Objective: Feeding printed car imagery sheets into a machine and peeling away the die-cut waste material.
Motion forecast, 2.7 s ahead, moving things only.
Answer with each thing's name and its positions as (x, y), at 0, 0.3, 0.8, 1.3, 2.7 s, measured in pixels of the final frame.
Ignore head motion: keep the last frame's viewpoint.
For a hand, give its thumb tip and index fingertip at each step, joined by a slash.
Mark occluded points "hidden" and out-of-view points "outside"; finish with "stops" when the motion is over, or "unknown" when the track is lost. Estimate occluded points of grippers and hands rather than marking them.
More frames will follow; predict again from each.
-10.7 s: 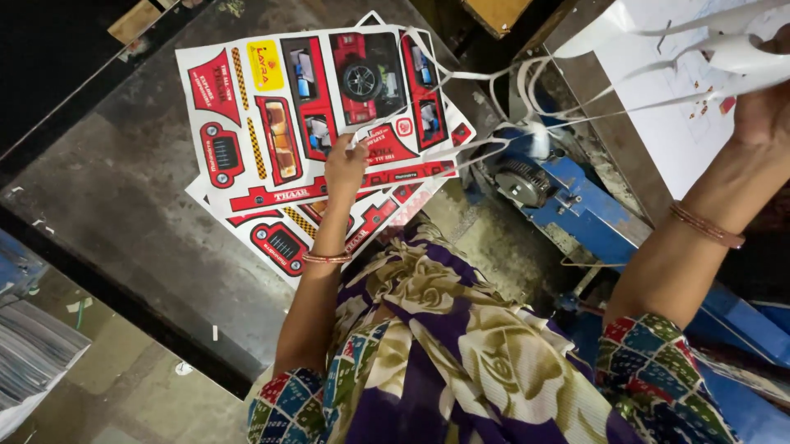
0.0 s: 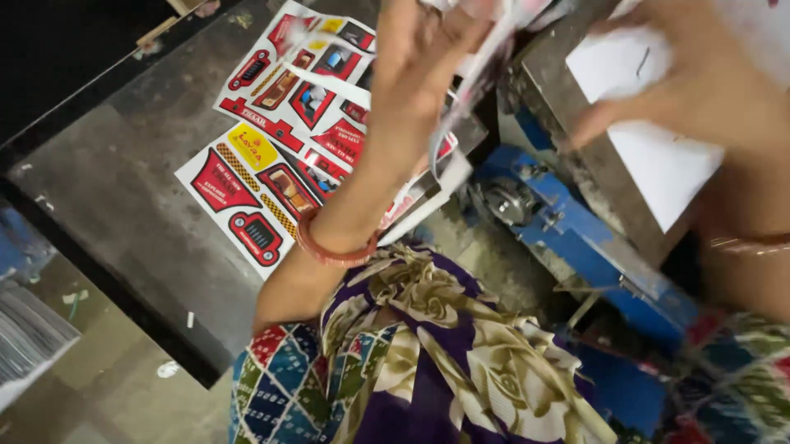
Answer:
white die-cut waste strips: (488, 25) (388, 79) (432, 19) (288, 236) (281, 282)
left hand: (483, 32)/outside (405, 99)/(351, 41) (375, 172)/(374, 106) (262, 210)/(249, 198) (267, 275)/(262, 222)

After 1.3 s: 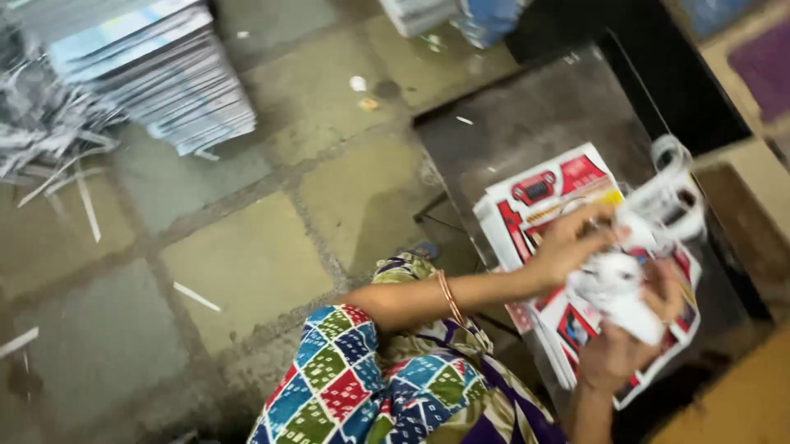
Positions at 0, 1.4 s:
white die-cut waste strips: (623, 271) (590, 264)
left hand: (617, 237)/(617, 221) (572, 240)/(607, 236)
right hand: (606, 302)/(631, 275) (560, 289)/(636, 239)

